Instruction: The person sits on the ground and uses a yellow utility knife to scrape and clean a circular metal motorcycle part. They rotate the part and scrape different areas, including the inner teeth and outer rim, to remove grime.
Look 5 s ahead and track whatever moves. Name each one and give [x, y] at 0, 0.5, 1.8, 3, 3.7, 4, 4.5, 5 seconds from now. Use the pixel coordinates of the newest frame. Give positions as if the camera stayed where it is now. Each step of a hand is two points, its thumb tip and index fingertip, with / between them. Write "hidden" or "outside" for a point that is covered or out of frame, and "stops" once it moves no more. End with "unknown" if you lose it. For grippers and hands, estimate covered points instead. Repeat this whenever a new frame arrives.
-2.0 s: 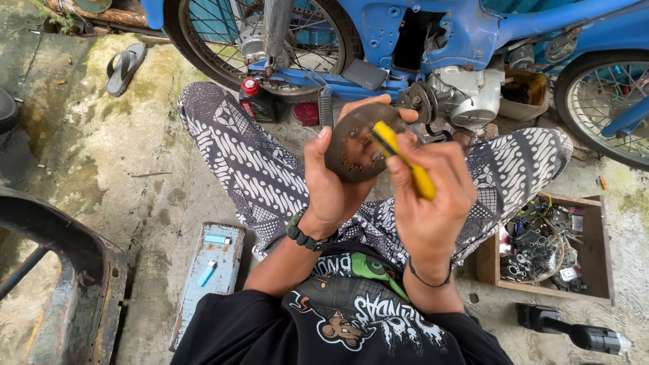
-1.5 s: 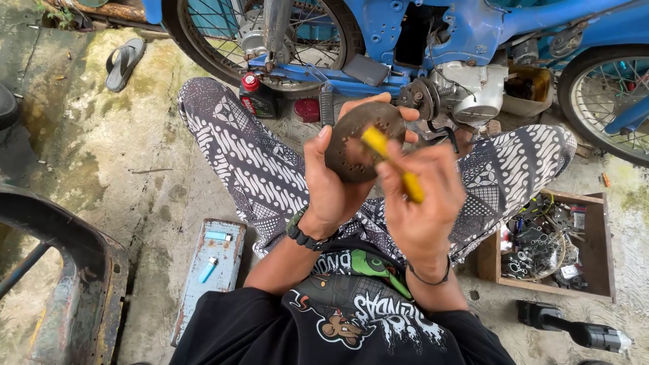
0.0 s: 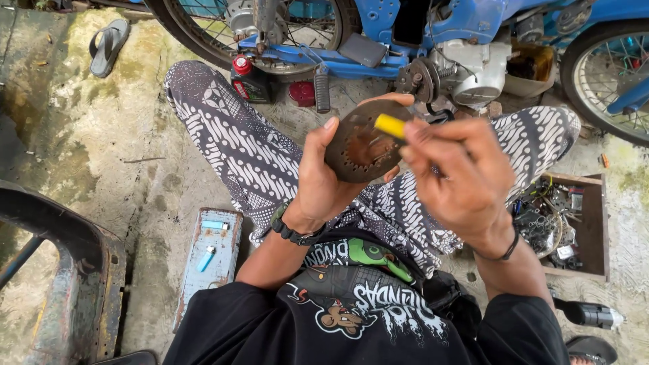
toothed metal clutch plate: [369, 141] [371, 142] [333, 117] [326, 118] [315, 117] [307, 109] [300, 118] [297, 123]
yellow utility knife: [408, 133] [414, 134] [410, 157] [408, 154] [411, 155] [381, 163] [363, 171] [354, 181]
left hand: [337, 118]/[408, 104] [341, 116]/[412, 106] [282, 109]/[343, 67] [274, 118]/[333, 70] [260, 118]/[316, 60] [255, 121]/[289, 54] [249, 137]/[287, 78] [248, 139]/[273, 88]
right hand: [401, 149]/[416, 138] [401, 146]/[405, 127] [407, 163]/[412, 138] [404, 166]/[407, 147] [404, 171]/[410, 137] [382, 173]/[380, 148] [360, 180]/[360, 165] [352, 188]/[355, 180]

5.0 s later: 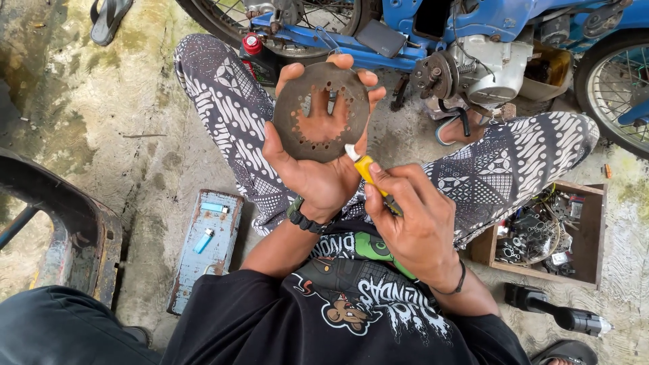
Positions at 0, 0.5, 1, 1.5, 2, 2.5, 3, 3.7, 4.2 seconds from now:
toothed metal clutch plate: [321, 113] [322, 116] [329, 115] [329, 109] [336, 110] [336, 111] [336, 109] [339, 108] [343, 113]
yellow utility knife: [372, 177] [384, 161] [393, 150] [393, 158] [404, 145] [402, 154] [400, 152] [407, 150] [421, 145]
left hand: [269, 126]/[300, 74] [269, 131]/[301, 81] [275, 127]/[308, 77] [272, 115]/[313, 66] [281, 112]/[323, 66] [275, 114]/[324, 66] [276, 110]/[326, 63] [277, 110]/[333, 60] [283, 105]/[341, 67]
right hand: [369, 184]/[373, 176] [376, 165]/[385, 166] [384, 150]/[392, 151] [383, 164]/[401, 171] [388, 149]/[410, 158] [392, 155]/[408, 163] [383, 162]/[406, 158] [395, 155]/[412, 158] [395, 150]/[415, 147]

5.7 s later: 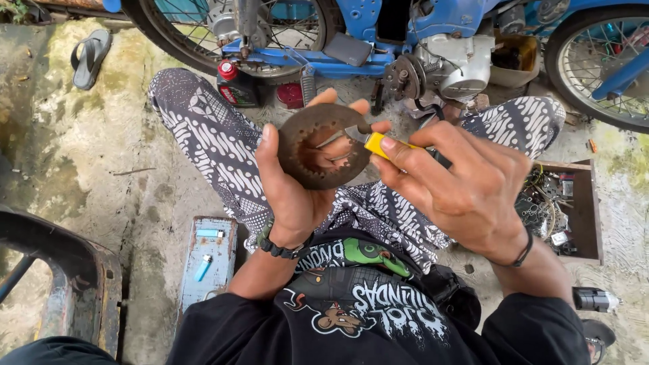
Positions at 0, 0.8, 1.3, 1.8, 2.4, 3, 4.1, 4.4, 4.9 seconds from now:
toothed metal clutch plate: [323, 146] [337, 126] [327, 119] [334, 122] [329, 124] [324, 128] [325, 134] [321, 134] [319, 132]
yellow utility knife: [398, 150] [381, 147] [409, 146] [397, 139] [391, 139] [385, 153] [383, 155] [375, 167] [373, 168]
left hand: [269, 132]/[334, 96] [293, 139]/[322, 85] [283, 110]/[335, 75] [291, 117]/[340, 76] [284, 126]/[329, 80] [277, 136]/[316, 84] [284, 154]/[312, 96] [282, 152]/[305, 97] [280, 153]/[302, 95]
right hand: [367, 154]/[395, 149] [359, 149]/[363, 157] [397, 142]/[390, 140] [368, 131]/[399, 140] [366, 143]/[391, 147] [360, 156]/[383, 160] [359, 152]/[380, 160] [347, 162]/[370, 166] [346, 164]/[371, 169]

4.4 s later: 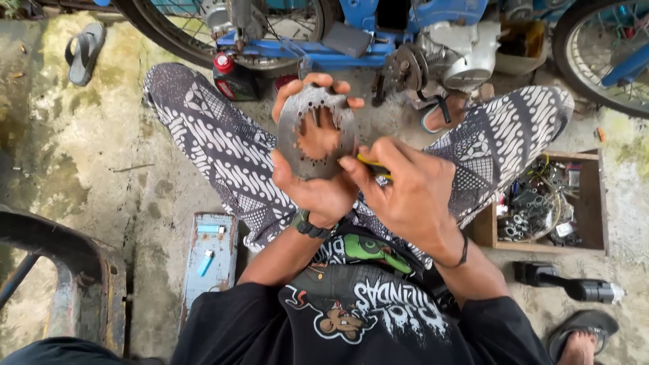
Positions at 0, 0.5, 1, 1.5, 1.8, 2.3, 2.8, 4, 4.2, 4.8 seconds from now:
toothed metal clutch plate: [316, 132] [315, 130] [313, 129] [314, 127] [319, 121] [320, 129] [319, 134] [312, 132] [312, 133] [308, 147]
yellow utility knife: [374, 165] [373, 166] [372, 158] [371, 160] [397, 149] [394, 129] [395, 145] [388, 154] [380, 170] [379, 171]
left hand: [275, 152]/[298, 93] [273, 153]/[295, 91] [273, 152]/[293, 89] [275, 146]/[294, 84] [275, 146]/[304, 77] [269, 137]/[304, 77] [275, 146]/[305, 96] [267, 150]/[298, 95] [268, 153]/[293, 98] [271, 177]/[286, 115]
right hand: [345, 160]/[369, 164] [344, 162]/[370, 167] [344, 158]/[371, 164] [341, 153]/[366, 158] [372, 135]/[366, 132] [364, 122]/[369, 120] [362, 133]/[384, 142] [357, 149]/[377, 152] [346, 166]/[370, 170] [347, 162]/[364, 169]

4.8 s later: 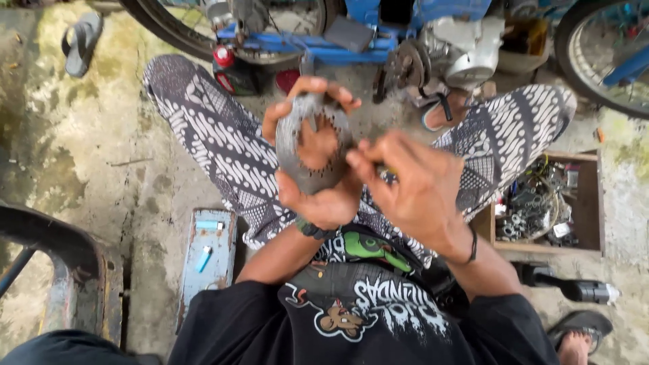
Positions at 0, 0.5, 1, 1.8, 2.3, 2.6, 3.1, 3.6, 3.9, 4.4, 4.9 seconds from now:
toothed metal clutch plate: [314, 143] [310, 149] [307, 142] [315, 123] [312, 120] [311, 116] [314, 112] [320, 118] [332, 120] [345, 123] [346, 124]
yellow utility knife: [383, 168] [382, 183] [375, 184] [390, 169] [362, 215] [382, 203] [396, 161] [398, 157] [407, 157] [446, 172] [388, 192]
left hand: [277, 173]/[293, 111] [275, 184]/[282, 124] [266, 175]/[281, 114] [265, 137]/[290, 76] [268, 137]/[287, 76] [266, 130]/[290, 66] [264, 120]/[297, 56] [280, 127]/[310, 64] [286, 115]/[329, 68] [313, 108]/[363, 78] [312, 100]/[365, 75]
right hand: [352, 159]/[369, 166] [345, 170]/[365, 176] [339, 170]/[360, 173] [373, 155]/[357, 115] [360, 192]/[341, 155] [381, 198]/[354, 184] [374, 162]/[386, 154] [386, 151]/[382, 141] [400, 154]/[392, 104] [359, 145]/[342, 99] [353, 198]/[335, 174]

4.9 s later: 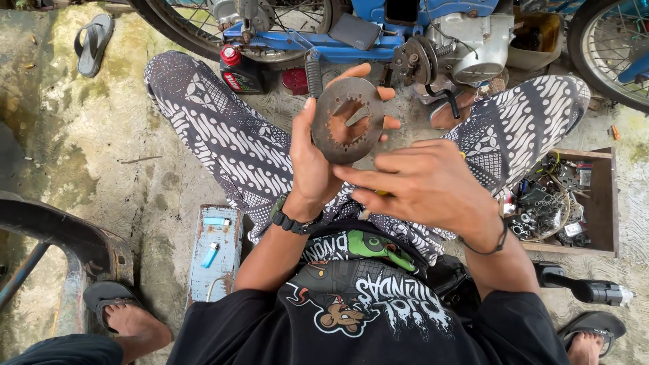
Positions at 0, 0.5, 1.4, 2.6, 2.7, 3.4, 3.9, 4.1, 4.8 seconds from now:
toothed metal clutch plate: [348, 121] [353, 128] [339, 126] [338, 125] [338, 124] [332, 128] [333, 129] [331, 129] [326, 129]
yellow utility knife: [390, 190] [410, 128] [410, 153] [386, 172] [399, 159] [389, 167] [396, 154] [388, 167] [385, 170]
left hand: [313, 97]/[368, 71] [317, 106]/[361, 83] [295, 124]/[335, 85] [296, 116]/[338, 86] [296, 121]/[335, 86] [291, 128]/[330, 90] [292, 129]/[333, 92] [290, 129]/[329, 91] [281, 129]/[320, 90]
right hand: [355, 195]/[337, 171] [378, 131]/[396, 108] [391, 149]/[395, 148] [353, 162]/[379, 167] [366, 144]/[389, 151] [360, 160]/[376, 162] [364, 139]/[382, 144] [358, 159]/[373, 161] [355, 164]/[376, 167]

